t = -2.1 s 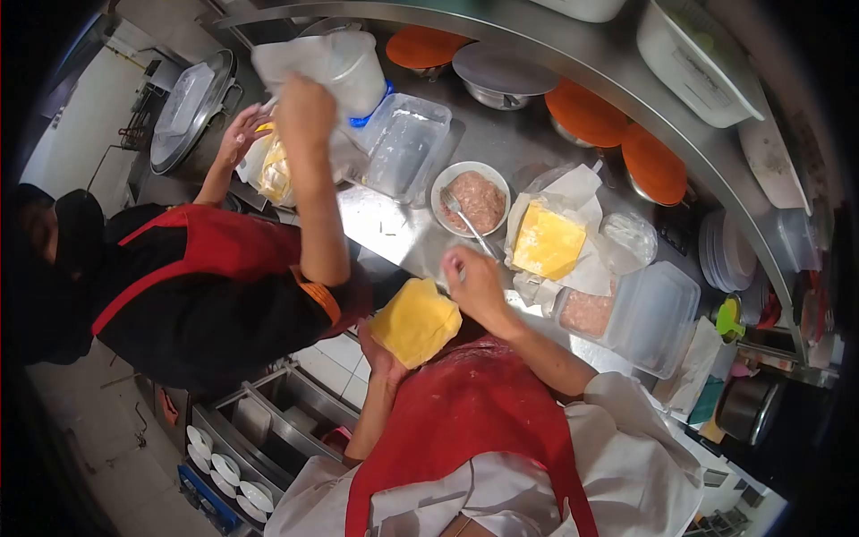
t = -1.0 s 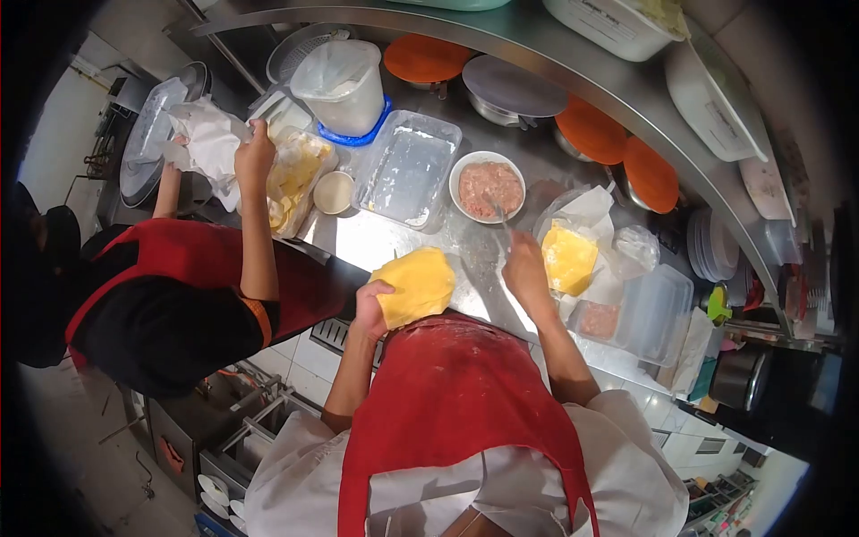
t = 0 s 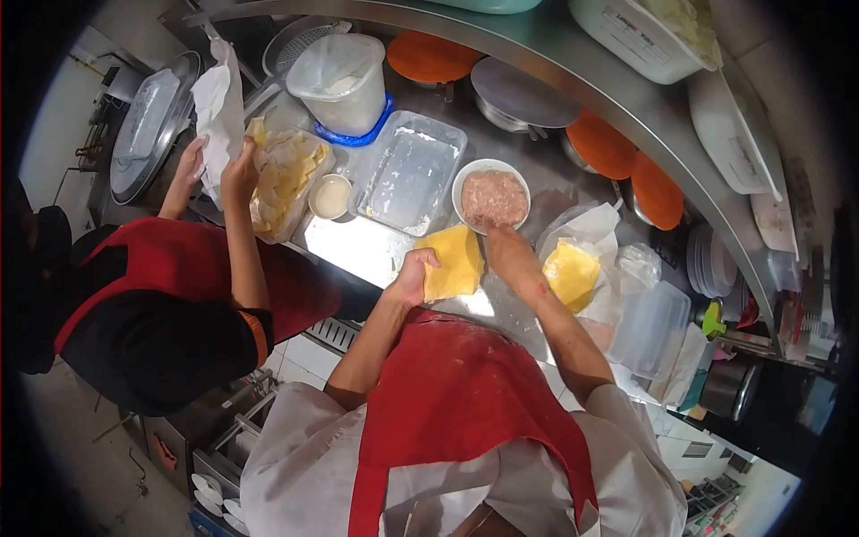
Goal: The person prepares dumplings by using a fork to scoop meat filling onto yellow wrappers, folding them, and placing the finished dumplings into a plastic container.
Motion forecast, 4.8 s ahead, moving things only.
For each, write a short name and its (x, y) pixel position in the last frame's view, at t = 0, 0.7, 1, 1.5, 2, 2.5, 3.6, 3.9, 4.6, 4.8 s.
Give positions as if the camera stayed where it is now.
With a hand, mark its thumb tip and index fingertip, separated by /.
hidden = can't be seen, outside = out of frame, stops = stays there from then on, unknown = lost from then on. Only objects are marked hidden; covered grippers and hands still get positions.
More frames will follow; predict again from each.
metal fork: (489, 226) (506, 237) (509, 238) (530, 242) (534, 248) (551, 265) (550, 261) (541, 268) (555, 268) (561, 268)
stack of yellow wrappers: (450, 262) (469, 277) (464, 277) (454, 271) (480, 269) (483, 271) (476, 265) (479, 268) (485, 263) (485, 262)
left hand: (437, 263)/(466, 244) (452, 275)/(482, 259) (447, 275)/(476, 258) (432, 269)/(464, 247) (438, 274)/(482, 248) (441, 276)/(486, 249) (438, 287)/(476, 242) (425, 278)/(478, 244) (454, 268)/(501, 214) (486, 255)/(494, 224)
right hand: (495, 239)/(491, 227) (513, 246)/(507, 240) (518, 250)/(514, 242) (550, 255)/(532, 240) (544, 280)/(540, 248) (552, 286)/(557, 260) (553, 274)/(552, 263) (545, 276)/(540, 280) (569, 281)/(570, 258) (571, 289)/(576, 258)

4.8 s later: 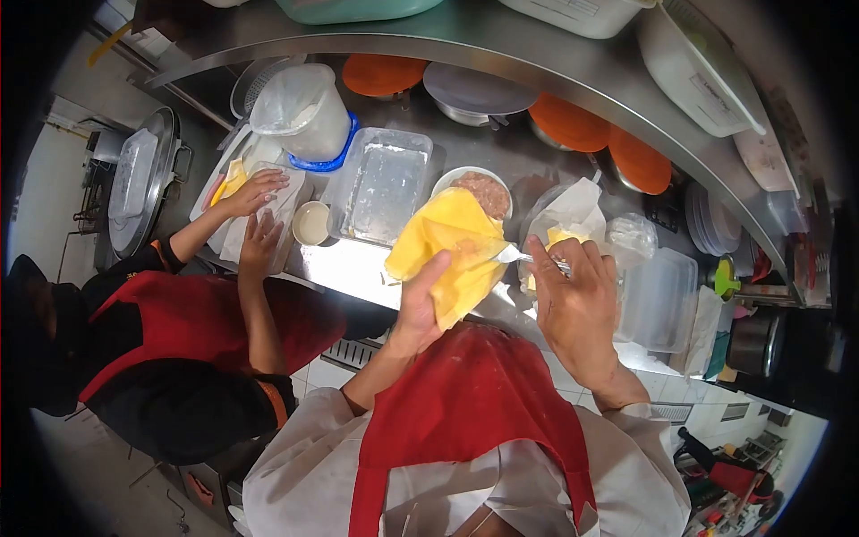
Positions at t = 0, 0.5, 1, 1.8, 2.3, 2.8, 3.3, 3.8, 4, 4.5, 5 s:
metal fork: (521, 256) (533, 262) (461, 226) (451, 210) (386, 175) (385, 147) (483, 177) (480, 230) (477, 230) (489, 225) (502, 227)
stack of yellow wrappers: (447, 263) (438, 251) (428, 267) (417, 275) (380, 291) (365, 291) (395, 263) (430, 261) (427, 255) (410, 255) (438, 240)
folded yellow dumpling: (450, 235) (438, 226) (441, 241) (428, 250) (396, 207) (394, 178) (399, 172) stops
left hand: (443, 256)/(453, 223) (444, 233)/(436, 212) (407, 263)/(435, 229) (390, 266)/(413, 251) (356, 291)/(371, 269) (338, 309)/(350, 276) (372, 268)/(385, 244) (425, 249)/(445, 244) (423, 242)/(443, 238) (397, 249)/(425, 236) (403, 242)/(443, 220)
right hand: (540, 276)/(538, 243) (567, 282)/(563, 259) (457, 251)/(470, 227) (447, 239)/(452, 237) (390, 189)/(386, 172) (389, 158)/(392, 152) (500, 193)/(481, 174) (488, 248)/(484, 236) (490, 241)/(480, 234) (511, 235)/(491, 224) (516, 237)/(500, 221)

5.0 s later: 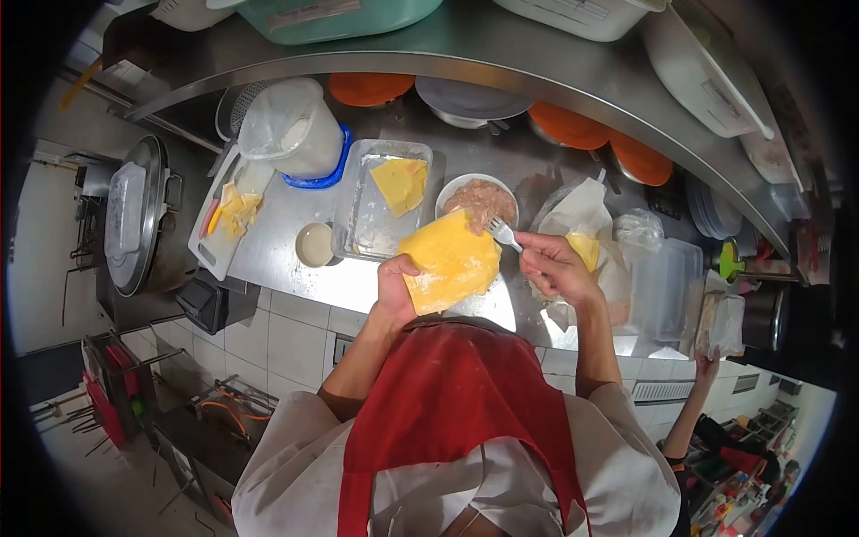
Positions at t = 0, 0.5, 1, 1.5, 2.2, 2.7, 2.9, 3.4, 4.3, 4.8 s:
metal fork: (513, 242) (488, 244) (500, 243) (500, 246) (487, 246) (500, 249) (494, 267) (510, 240) (502, 259) (499, 253)
stack of yellow wrappers: (450, 262) (416, 276) (432, 267) (437, 249) (425, 259) (432, 260) (436, 266) (442, 266) (445, 271) (432, 262)
left hand: (415, 267)/(452, 239) (399, 275)/(420, 259) (411, 268)/(439, 250) (405, 252)/(436, 229) (395, 259)/(426, 239) (401, 263)/(435, 239) (407, 267)/(442, 243) stops
right hand: (528, 252)/(510, 235) (502, 278)/(491, 244) (503, 257)/(500, 241) (511, 260)/(499, 245) (497, 263)/(489, 246) (512, 263)/(494, 251) (511, 279)/(495, 263) (525, 272)/(519, 248) (531, 282)/(514, 255) (526, 280)/(515, 251)

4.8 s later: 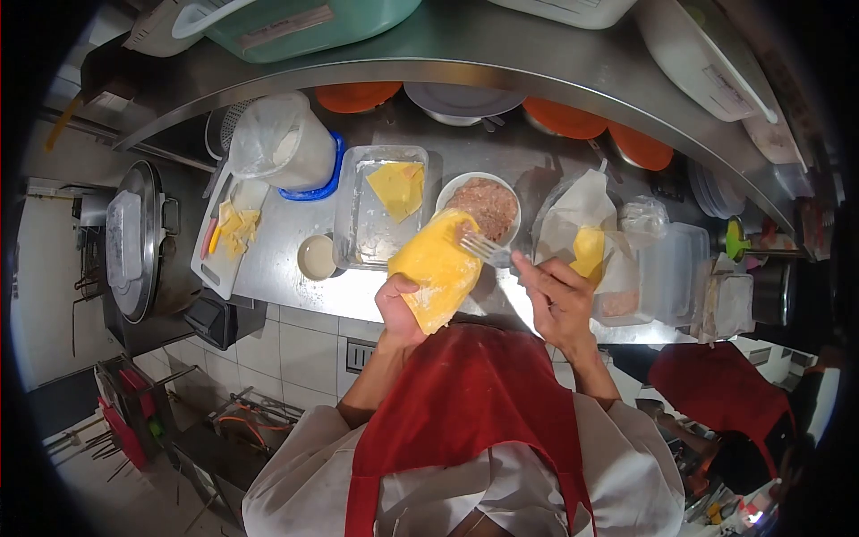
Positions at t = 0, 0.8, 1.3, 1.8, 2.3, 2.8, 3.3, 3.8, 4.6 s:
metal fork: (503, 258) (497, 259) (502, 249) (450, 254) (390, 299) (411, 298) (415, 307) (405, 347) (379, 163)
stack of yellow wrappers: (436, 271) (435, 273) (439, 259) (437, 279) (403, 276) (406, 281) (401, 267) (359, 243) (290, 258)
folded yellow dumpling: hidden (442, 240) (440, 229) (433, 232) (398, 257) (407, 260) (408, 274) (399, 318) (364, 192)
left hand: (411, 283)/(442, 246) (405, 286)/(437, 234) (459, 246)/(439, 216) (412, 260)/(442, 237) (365, 265)/(396, 245) (389, 264)/(410, 253) (396, 246)/(416, 241) (336, 233)/(357, 216) (267, 271)/(272, 239)
right hand: (533, 282)/(520, 255) (534, 269)/(521, 244) (534, 276)/(522, 240) (475, 255)/(474, 234) (435, 288)/(409, 278) (447, 289)/(423, 278) (447, 293)/(421, 287) (435, 322)/(406, 316) (380, 165)/(380, 159)

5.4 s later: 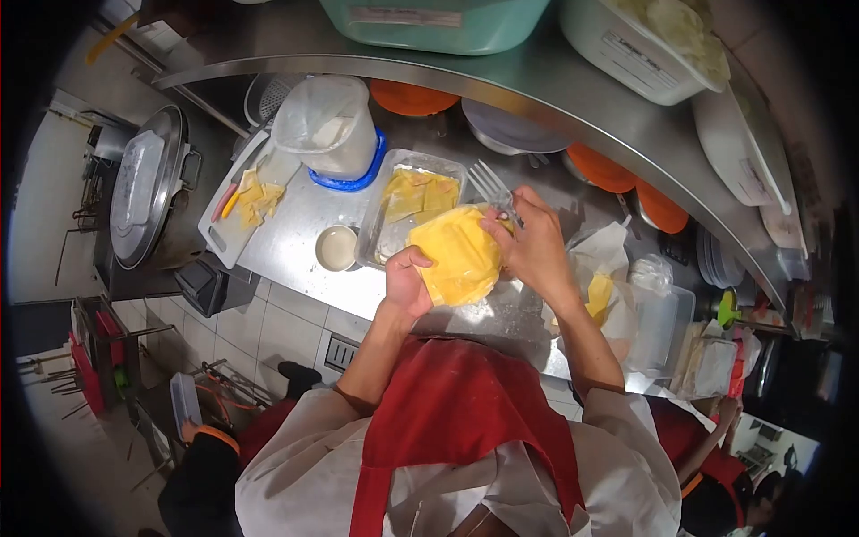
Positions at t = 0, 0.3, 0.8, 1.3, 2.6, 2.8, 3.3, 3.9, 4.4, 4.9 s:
metal fork: (502, 201) (531, 191) (509, 269) (529, 260) (538, 282) (533, 281) (550, 302) (536, 281) (538, 299) (549, 288)
stack of yellow wrappers: (456, 255) (455, 261) (452, 311) (463, 303) (477, 304) (480, 307) (475, 304) stops
left hand: (426, 255)/(463, 226) (434, 264)/(452, 239) (450, 299)/(463, 294) (462, 290)/(478, 283) (436, 315)/(479, 281) (438, 312)/(482, 280) (438, 307)/(481, 277) (444, 300)/(483, 270) (433, 314)/(482, 277) (473, 291)/(478, 254)
right hand: (492, 219)/(503, 209) (525, 226)/(533, 209) (521, 295)/(514, 264) (535, 276)/(526, 266) (557, 317)/(550, 284) (555, 324)/(544, 288) (568, 318)/(564, 295) (549, 295)/(551, 284) (550, 308)/(548, 304) (573, 306)/(567, 277)

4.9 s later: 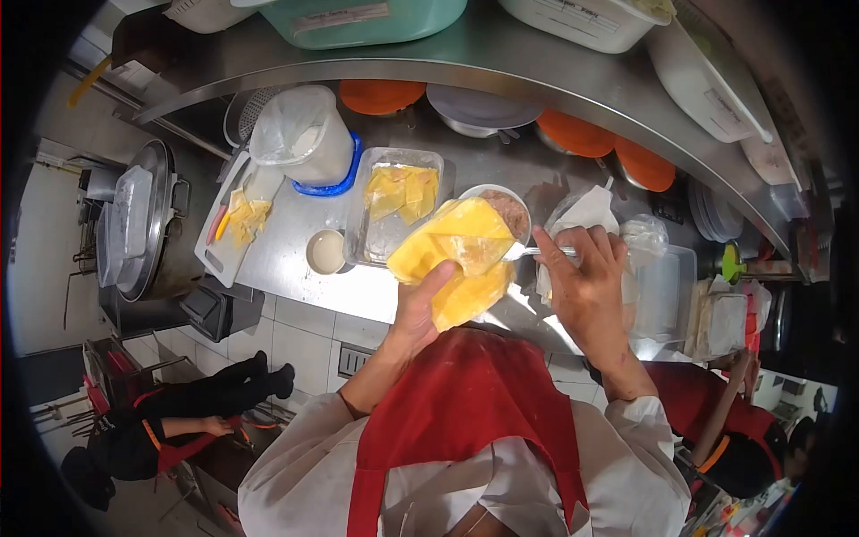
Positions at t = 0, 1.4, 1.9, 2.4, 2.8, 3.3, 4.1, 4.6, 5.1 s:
metal fork: (526, 251) (382, 235) (345, 229) (313, 360) (342, 325) (414, 220) (382, 187) (385, 206) (420, 174)
stack of yellow wrappers: (456, 275) (380, 282) (361, 280) (372, 280) (391, 275) (413, 283) (315, 302) (352, 258) (391, 251)
folded yellow dumpling: (452, 238) (372, 258) (368, 244) (315, 333) (342, 320) (422, 254) (393, 221) (393, 210) (392, 197)
left hand: (449, 265)/(452, 231) (360, 278)/(373, 260) (341, 271)/(356, 253) (341, 286)/(368, 269) (363, 288)/(389, 276) (366, 265)/(407, 247) (299, 309)/(304, 280) (334, 263)/(349, 236) (364, 250)/(390, 227)
right hand: (554, 268)/(542, 237) (395, 242)/(395, 231) (360, 237)/(358, 227) (343, 349)/(332, 334) (360, 322)/(346, 303) (425, 238)/(428, 234) (395, 203)/(400, 192) (380, 236)/(390, 227) (429, 202)/(428, 201)

